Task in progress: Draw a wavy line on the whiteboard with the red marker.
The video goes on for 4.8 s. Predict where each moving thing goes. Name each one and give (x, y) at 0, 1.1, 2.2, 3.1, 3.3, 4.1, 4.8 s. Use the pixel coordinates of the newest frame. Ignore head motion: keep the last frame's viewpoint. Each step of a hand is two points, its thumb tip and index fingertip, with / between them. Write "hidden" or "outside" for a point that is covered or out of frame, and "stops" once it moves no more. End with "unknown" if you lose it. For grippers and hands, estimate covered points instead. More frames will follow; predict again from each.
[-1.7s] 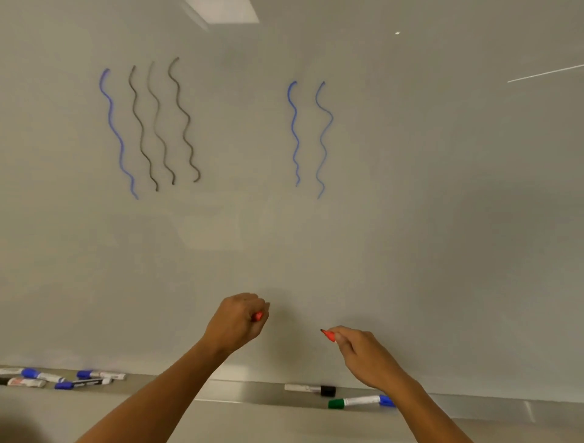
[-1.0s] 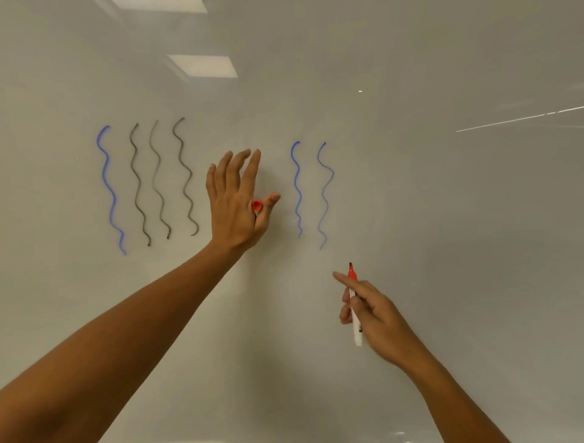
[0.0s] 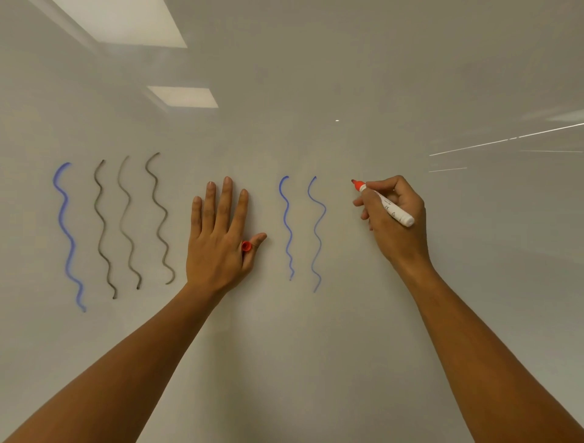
red whiteboard marker: (384, 203) (376, 287) (386, 416) outside outside outside outside
red marker cap: (246, 247) (243, 248) (248, 332) outside outside outside outside
left hand: (261, 230)/(239, 190) (262, 231)/(239, 191) (265, 323)/(250, 282) outside outside outside outside
right hand: (367, 190)/(367, 192) (362, 275)/(363, 275) (367, 400)/(360, 401) outside outside outside outside

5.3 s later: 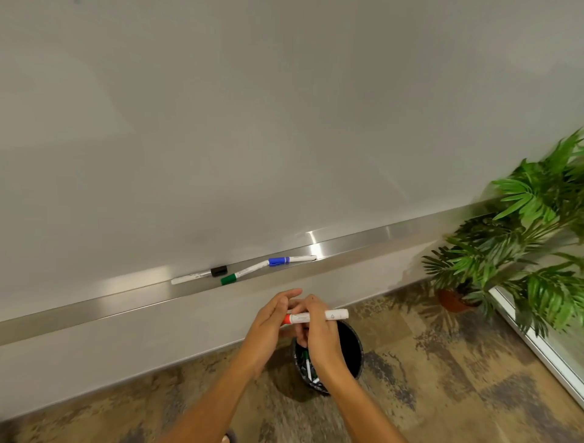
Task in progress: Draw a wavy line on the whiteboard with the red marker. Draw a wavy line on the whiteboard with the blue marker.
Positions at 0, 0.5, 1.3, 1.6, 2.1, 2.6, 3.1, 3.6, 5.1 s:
red whiteboard marker: (315, 317) (309, 323) (349, 347) (359, 340) (334, 348) (334, 348) (334, 348) hidden hidden
red marker cap: (287, 320) (284, 331) (347, 364) (358, 357) (329, 363) (329, 363) (329, 363) hidden hidden
left hand: (286, 296)/(304, 291) (264, 313)/(270, 316) (286, 339)/(288, 342) (287, 356)/(288, 356) (294, 363)/(294, 362) (281, 338)/(283, 335) (262, 298)/(260, 295) (246, 315)/(244, 311) (223, 212)/(216, 230)
right hand: (303, 300)/(292, 319) (294, 322)/(294, 325) (342, 360)/(348, 365) (357, 358)/(359, 360) (362, 362)/(361, 364) (324, 299)/(321, 297) (289, 256)/(283, 254) (287, 262)/(282, 261) (215, 222)/(225, 228)

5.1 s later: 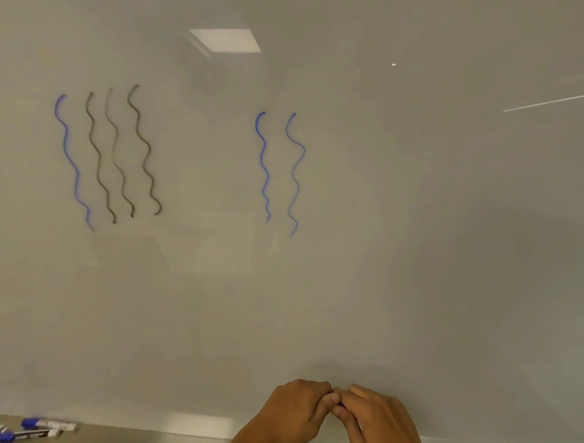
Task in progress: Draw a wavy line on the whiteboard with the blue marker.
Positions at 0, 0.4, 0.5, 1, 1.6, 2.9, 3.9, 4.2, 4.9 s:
blue whiteboard marker: hidden hidden hidden hidden (329, 363) (301, 242) (253, 149) (248, 167) (258, 238)
blue marker cap: hidden hidden hidden hidden (319, 359) (204, 170) (215, 168) stops
left hand: (339, 392)/(327, 408) (366, 384)/(359, 415) (373, 381)/(363, 412) (367, 369)/(354, 395) (315, 360)/(307, 364) (214, 147)/(204, 124) (224, 150)/(201, 112) stops
right hand: (331, 401)/(336, 409) (353, 395)/(363, 402) (361, 392)/(371, 398) (356, 379)/(358, 382) (324, 359)/(321, 352) (243, 239)/(272, 224) (236, 143)/(241, 126) (232, 165)/(237, 146) (241, 236)/(242, 220)

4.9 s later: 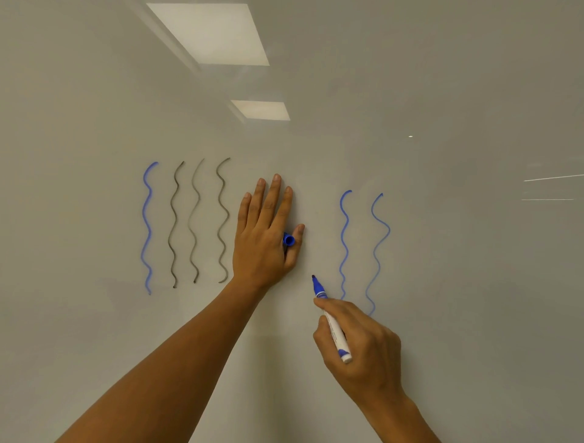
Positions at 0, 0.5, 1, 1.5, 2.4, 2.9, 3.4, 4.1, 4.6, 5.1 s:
blue whiteboard marker: (332, 321) (343, 338) (359, 365) outside outside outside outside outside outside outside
blue marker cap: (288, 240) (286, 241) (287, 263) (303, 412) outside outside outside outside outside outside
left hand: (298, 223)/(283, 187) (296, 223)/(283, 188) (310, 256)/(305, 230) (354, 424)/outside outside outside outside outside outside outside
right hand: (322, 321)/(319, 300) (337, 335)/(334, 312) (365, 371)/(356, 356) outside outside outside outside outside outside outside

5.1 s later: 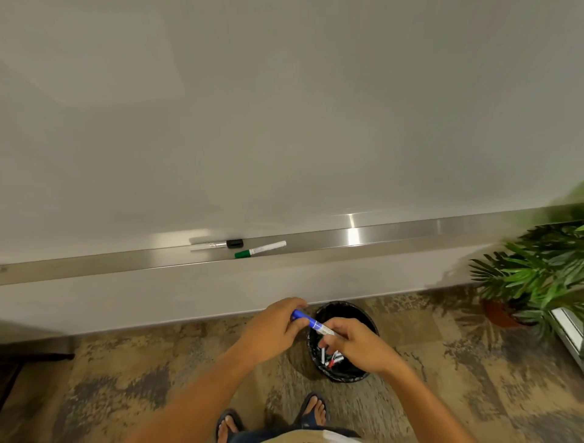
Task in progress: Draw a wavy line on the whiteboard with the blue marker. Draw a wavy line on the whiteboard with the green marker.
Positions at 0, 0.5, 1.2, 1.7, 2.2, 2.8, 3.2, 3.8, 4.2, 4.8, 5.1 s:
blue whiteboard marker: (321, 329) (358, 350) (369, 353) (327, 349) stops
blue marker cap: (301, 316) (357, 326) (373, 335) (328, 340) stops
green whiteboard marker: (263, 248) (263, 248) (263, 248) (263, 248) (263, 248) (263, 248) (258, 251) (256, 247) (246, 263) (251, 282) (244, 283)
green marker cap: (242, 254) (242, 254) (242, 254) (242, 254) (242, 254) (242, 254) (242, 255) (241, 249) (238, 263) (244, 283) (237, 284)
left hand: (308, 317)/(309, 305) (298, 332)/(300, 329) (298, 337)/(305, 332) (295, 333)/(300, 329) (274, 311)/(278, 308) (235, 287)/(239, 283) (206, 265)/(210, 264) (196, 263)/(200, 261) (231, 258)/(234, 260) (237, 275)/(242, 292) (230, 277)/(234, 294)
right hand: (324, 337)/(322, 341) (362, 344)/(369, 350) (379, 345)/(382, 352) (373, 344)/(374, 349) (344, 313)/(340, 315) (284, 258)/(280, 255) (255, 242)/(249, 241) (253, 257)/(245, 252) (231, 264)/(231, 261) (237, 285)/(239, 284) (230, 288)/(233, 283)

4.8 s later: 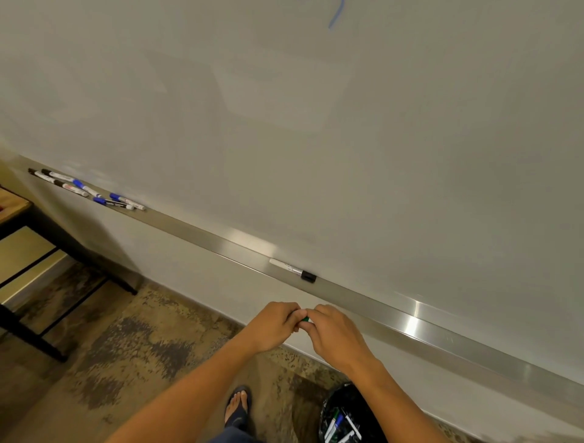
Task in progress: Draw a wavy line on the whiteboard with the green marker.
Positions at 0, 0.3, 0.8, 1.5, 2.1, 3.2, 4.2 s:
green whiteboard marker: (311, 321) (308, 319) (303, 301) (272, 262) (333, 175) outside outside
green marker cap: (305, 319) (302, 317) hidden hidden (193, 100) outside outside
left hand: (304, 309)/(300, 326) (301, 309)/(295, 325) (297, 292)/(290, 302) (261, 253)/(254, 268) (217, 91)/(179, 117) outside outside
right hand: (301, 318)/(301, 317) (299, 319)/(300, 314) (293, 299)/(295, 300) (263, 264)/(272, 285) (320, 165)/(302, 159) outside outside

